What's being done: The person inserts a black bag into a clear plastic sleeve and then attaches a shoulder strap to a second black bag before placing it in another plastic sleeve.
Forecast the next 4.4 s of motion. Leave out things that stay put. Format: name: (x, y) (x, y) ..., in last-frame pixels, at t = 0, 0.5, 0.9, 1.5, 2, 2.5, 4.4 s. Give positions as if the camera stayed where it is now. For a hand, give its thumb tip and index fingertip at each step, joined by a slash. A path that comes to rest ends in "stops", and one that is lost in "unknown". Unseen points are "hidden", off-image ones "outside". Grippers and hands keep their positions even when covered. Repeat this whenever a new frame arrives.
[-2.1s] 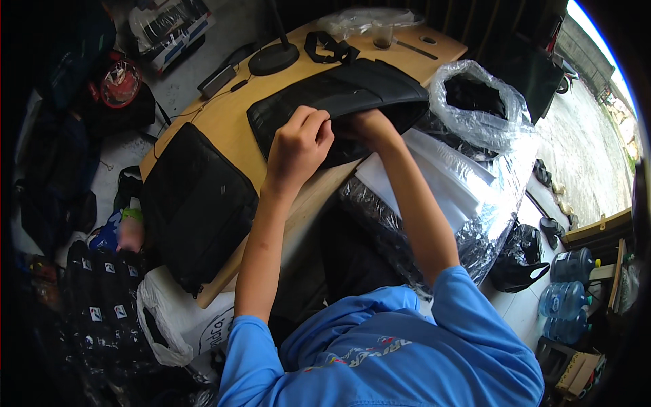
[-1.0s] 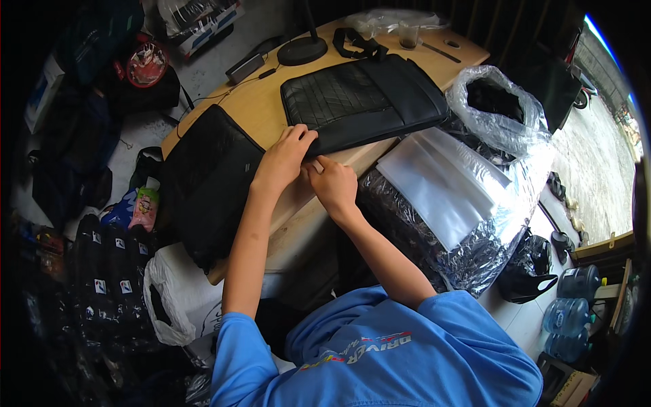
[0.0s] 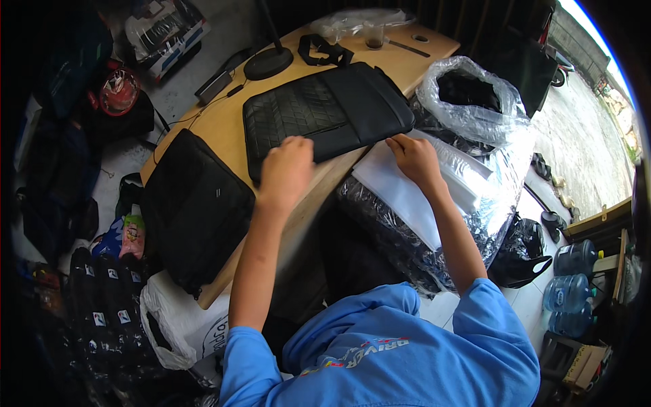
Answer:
clear plastic sleeve: (432, 185) (432, 185) (420, 175) (424, 178) (426, 173) (429, 176) hidden
left hand: (306, 157)/(306, 139) (350, 148)/(353, 134) (348, 142)/(348, 126) (413, 179)/(412, 182) (412, 176)/(404, 182) (400, 185)/(395, 190) (403, 169)/(408, 163)
right hand: (391, 140)/(394, 139) (424, 125)/(424, 122) (400, 212)/(410, 191) (420, 193)/(423, 190) (414, 190)/(415, 184) (458, 143)/(458, 145) unknown

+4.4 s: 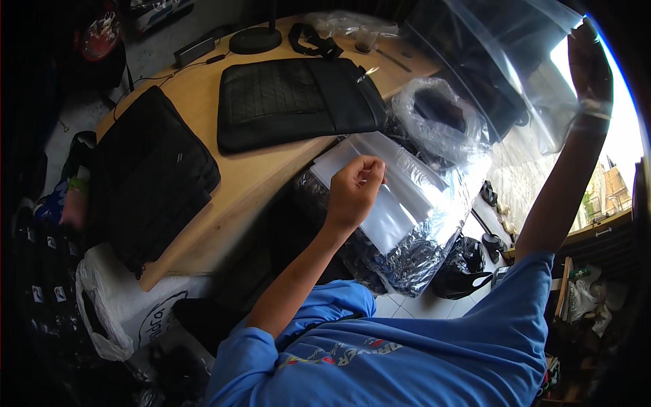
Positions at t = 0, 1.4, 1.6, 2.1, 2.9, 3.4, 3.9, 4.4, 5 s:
black laptop bag with quilted panel: (300, 100) (300, 100) (309, 101) (305, 118) (431, 226) (379, 190) (353, 182) (367, 182) (369, 176)
clear plastic sleeve: hidden (206, 217) (162, 163) (123, 12) (277, 93) (269, 95) (252, 88) (255, 85) (262, 92)
left hand: (380, 166)/(384, 162) (122, 221)/(129, 204) (41, 117)/(58, 100) unknown

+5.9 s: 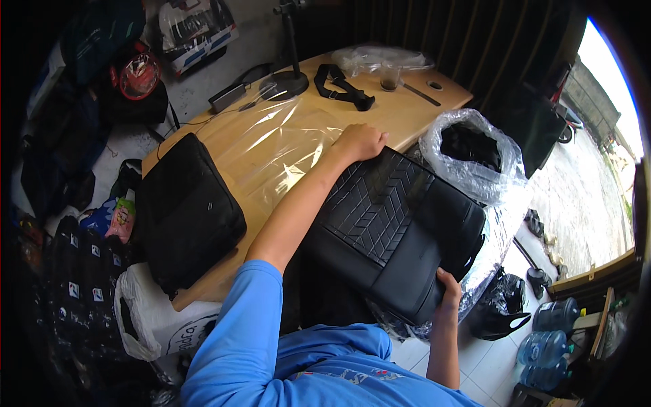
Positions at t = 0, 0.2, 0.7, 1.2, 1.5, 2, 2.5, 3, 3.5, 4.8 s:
black laptop bag with quilted panel: (397, 224) (387, 220) (377, 213) (386, 215) (389, 216) (387, 215) (391, 210) (384, 211) (386, 204) (388, 206)
left hand: (386, 132)/(373, 139) (395, 139)/(385, 144) (250, 183)/(246, 179) (282, 184)/(271, 181) (292, 192)/(280, 186) (282, 177)/(281, 179) (294, 178)/(296, 175) (300, 182)/(303, 181) (283, 180)/(284, 172) (288, 174)/(286, 170)
right hand: (442, 269)/(432, 261) (441, 264)/(431, 259) (438, 257)/(425, 252) (440, 262)/(430, 257) (446, 261)/(436, 256) (447, 264)/(435, 256) (449, 259)/(437, 252) (439, 261)/(432, 253) (440, 258)/(429, 251) (436, 255)/(427, 248)

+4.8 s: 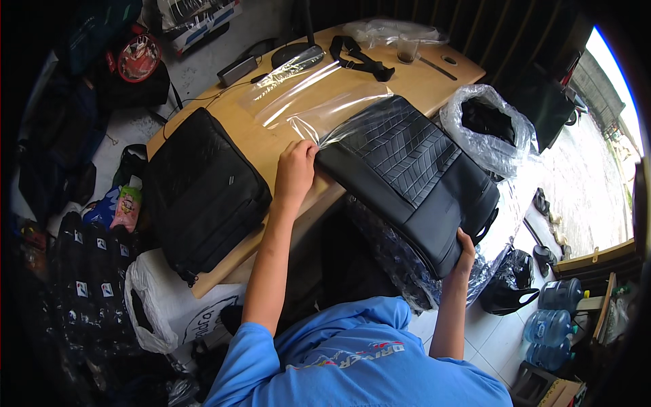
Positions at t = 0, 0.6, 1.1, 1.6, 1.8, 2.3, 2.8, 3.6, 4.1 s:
black laptop bag with quilted panel: (412, 178) (412, 179) (409, 178) (406, 179) (407, 178) (405, 181) (409, 183) (408, 174) (391, 169)
clear plastic sleeve: (313, 100) (315, 102) (315, 100) (312, 96) (314, 98) (323, 106) (305, 105) (313, 102) (308, 112)
left hand: (313, 145)/(311, 141) (329, 143)/(323, 140) (307, 139)/(309, 134) (298, 141)/(298, 138) (302, 147)/(302, 138) (323, 166)/(329, 150) (406, 92)/(395, 94) (375, 91)/(377, 81) (323, 135)/(331, 136)
right hand: (460, 228)/(450, 221) (459, 228)/(450, 220) (449, 228)/(444, 219) (448, 228)/(440, 219) (454, 230)/(442, 220) (447, 232)/(441, 222) (450, 232)/(449, 217) (457, 223)/(445, 215) (441, 219)/(428, 210)

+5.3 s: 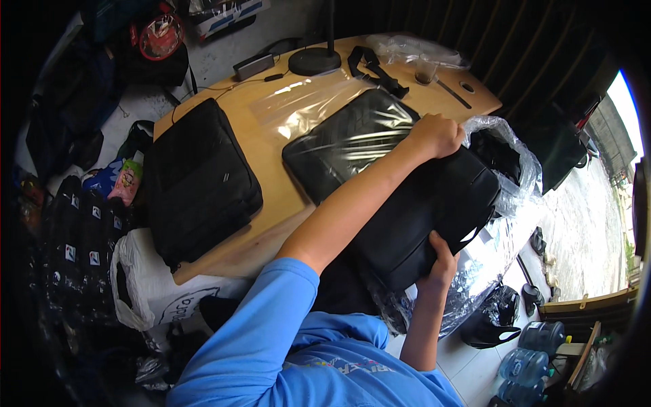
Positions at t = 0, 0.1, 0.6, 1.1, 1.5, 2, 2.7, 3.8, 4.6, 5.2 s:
black laptop bag with quilted panel: (392, 185) (396, 183) (396, 159) (375, 164) (350, 171) (344, 171) (351, 172) (350, 173) (353, 167) (349, 166)
clear plastic sleeve: (341, 127) (345, 124) (361, 105) (334, 127) (317, 132) (315, 131) (331, 129) (333, 132) (331, 131) (324, 138)
left hand: (462, 125)/(447, 136) (465, 129)/(451, 137) (341, 137)/(350, 138) (331, 158)/(341, 161) (316, 155)/(326, 159) (301, 164)/(293, 157) (339, 157)/(336, 156) (306, 169)/(314, 158) (298, 149)/(304, 136) (302, 151)/(309, 139)
right hand: (435, 231)/(437, 214) (438, 229)/(442, 211) (437, 220)/(427, 201) (422, 204)/(422, 189) (413, 250)/(432, 213) (370, 225)/(343, 198) (357, 231)/(319, 218) (355, 226)/(318, 211) (383, 207)/(345, 182) (377, 203)/(337, 190)

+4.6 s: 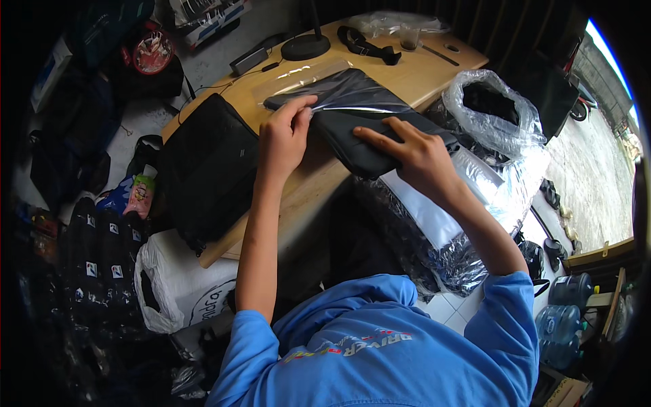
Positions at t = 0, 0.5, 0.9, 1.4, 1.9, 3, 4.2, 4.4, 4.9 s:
black laptop bag with quilted panel: (361, 117) (357, 118) (347, 126) (356, 118) (366, 107) (348, 102) (319, 101) (311, 95) (349, 69)
clear plastic sleeve: (336, 92) (331, 99) (325, 99) (336, 98) (352, 89) (334, 92) (313, 96) (306, 90) (344, 62)
left hand: (309, 110)/(313, 99) (313, 112)/(318, 101) (400, 104)/(396, 96) (420, 108)/(415, 111) (308, 86)/(295, 81) (323, 111)/(336, 111) (326, 135)/(333, 126) (325, 134)/(329, 116) (441, 80)/(434, 71)
right hand: (395, 150)/(356, 127) (389, 149)/(350, 139) (370, 177)/(336, 164) (360, 176)/(340, 164) (385, 154)/(361, 132) (381, 132)/(356, 111) (347, 122)/(319, 100) (345, 109)/(318, 85) (431, 77)/(423, 65)

